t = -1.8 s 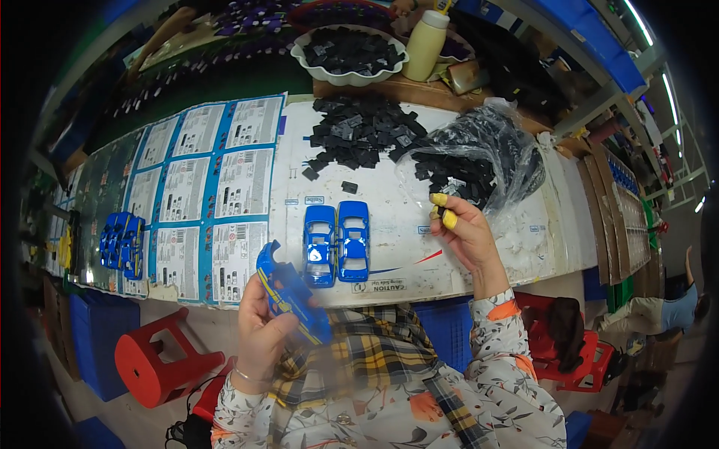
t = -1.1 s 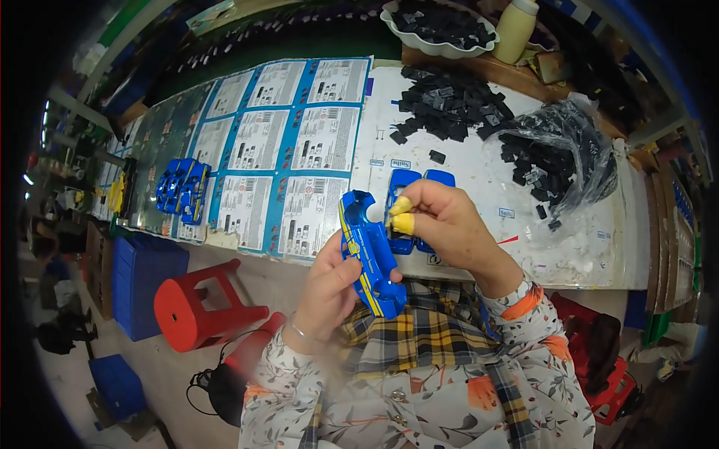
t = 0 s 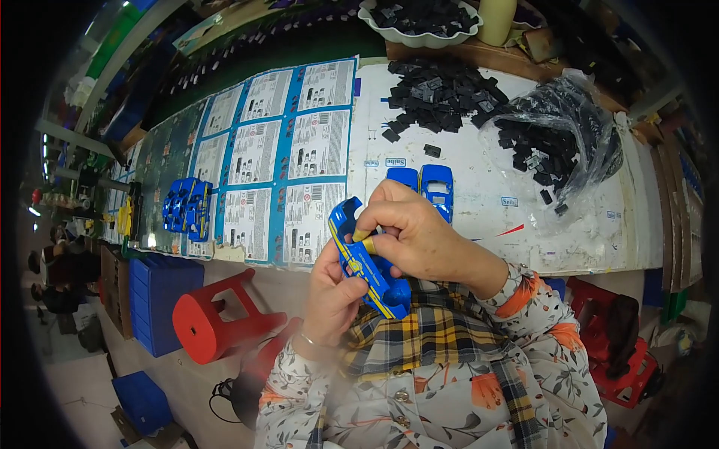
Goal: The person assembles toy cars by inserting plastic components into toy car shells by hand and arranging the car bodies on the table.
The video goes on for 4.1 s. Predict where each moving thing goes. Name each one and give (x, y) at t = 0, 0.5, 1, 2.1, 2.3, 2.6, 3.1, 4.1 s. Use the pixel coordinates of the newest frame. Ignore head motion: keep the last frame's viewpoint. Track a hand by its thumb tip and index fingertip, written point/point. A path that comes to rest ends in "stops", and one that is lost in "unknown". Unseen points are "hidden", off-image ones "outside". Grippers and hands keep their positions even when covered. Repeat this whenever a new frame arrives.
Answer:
blue toy car shell: (367, 260) (373, 277) (257, 220) (212, 216) stops
blue toy car shell: (402, 180) (402, 180) (402, 180) (395, 200) (389, 201) (363, 203) (322, 208) (317, 299)
small black plastic piece: (433, 150) (433, 150) hidden (472, 155) (482, 169) (475, 177) (451, 198) (334, 293)
left hand: (364, 282)/(362, 228) (382, 313)/(357, 232) (273, 231)/(246, 204) (430, 231)/(419, 195) (411, 228)/(402, 194) (393, 211)/(366, 185) (349, 218)/(336, 173) (355, 306)/(327, 271)
right hand: (371, 244)/(367, 232) (373, 263)/(376, 245) (444, 148)/(436, 138) (478, 156)/(471, 145) (487, 165)/(483, 154) (482, 170)/(478, 158) (462, 185)/(457, 172) (376, 283)/(365, 283)

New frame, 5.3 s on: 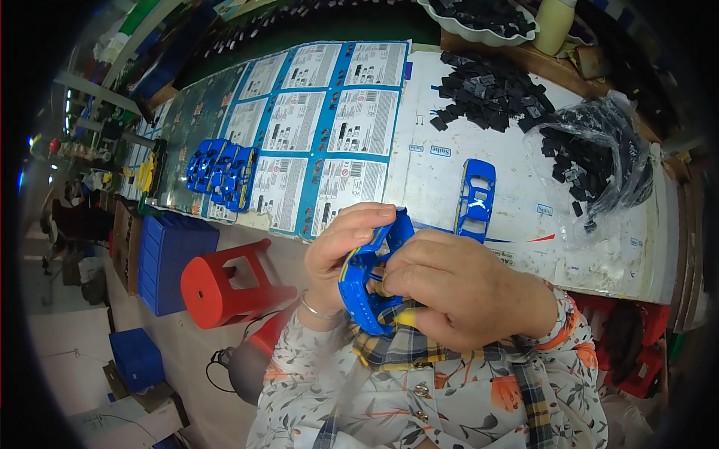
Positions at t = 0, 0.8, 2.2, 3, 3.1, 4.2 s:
blue toy car shell: (371, 273) (414, 239) (417, 235) (409, 267) (409, 267) (248, 178)
left hand: (389, 289)/(372, 231) (408, 266)/(403, 208) (396, 237)/(417, 215) (413, 317)/(400, 226) (414, 316)/(401, 227) (253, 179)/(237, 165)
right hand: (414, 307)/(397, 294) (488, 219)/(489, 207) (424, 220)/(416, 219) (415, 254)/(411, 237) (415, 254)/(412, 238) (478, 237)/(477, 221)

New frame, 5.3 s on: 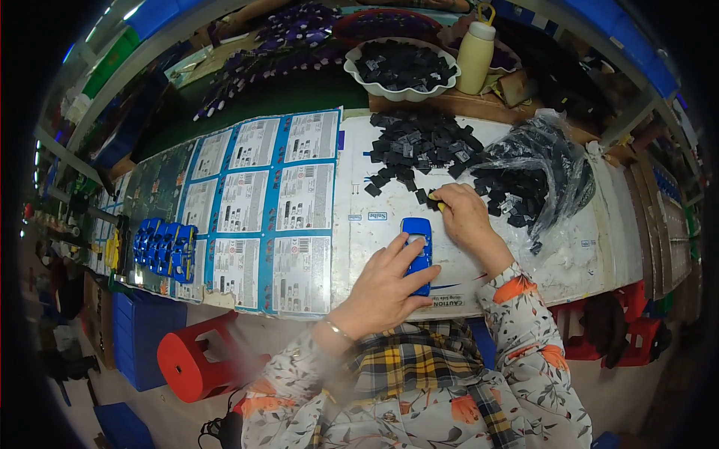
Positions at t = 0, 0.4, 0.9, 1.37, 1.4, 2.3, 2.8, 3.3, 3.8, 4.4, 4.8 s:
blue toy car shell: (417, 255) (407, 248) (384, 258) (348, 289) (347, 291) (348, 335) (346, 333) (358, 328) (397, 285) (395, 277) (359, 294)
small black plastic piece: (433, 203) (438, 209) (434, 204) (416, 233) (415, 236) (348, 335) hidden hidden hidden hidden hidden
left hand: (421, 298)/(429, 269) (415, 285)/(418, 259) (388, 289)/(373, 234) (371, 327)/(342, 259) (371, 329)/(342, 262) (358, 350)/(339, 322) (349, 349)/(340, 296) (375, 329)/(353, 293) (398, 315)/(377, 263) (401, 317)/(376, 260) (365, 312)/(348, 267)
right hand: (450, 204)/(436, 194) (453, 214)/(444, 202) (448, 210)/(440, 201) (439, 248)/(427, 240) (439, 249)/(426, 240) (380, 330)/(370, 327) (378, 346)/(375, 343) (395, 343)/(376, 334) (401, 312)/(397, 303) (391, 303)/(382, 281) (428, 260)/(425, 252)

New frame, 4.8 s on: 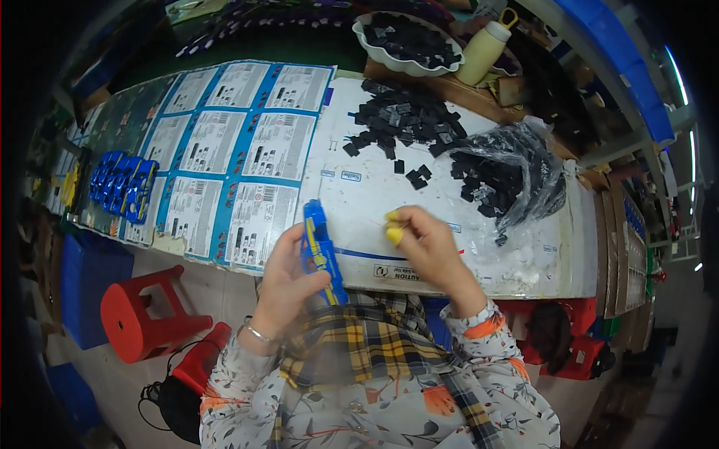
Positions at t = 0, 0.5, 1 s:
blue toy car shell: (322, 255) (309, 259) (315, 267)
small black plastic piece: (501, 239) (459, 216) (429, 217)
left hand: (327, 275)/(314, 226) (312, 273)/(300, 232) (303, 276)/(315, 242)
right hand: (397, 232)/(394, 223) (473, 222)/(467, 209) (433, 217)/(429, 206)

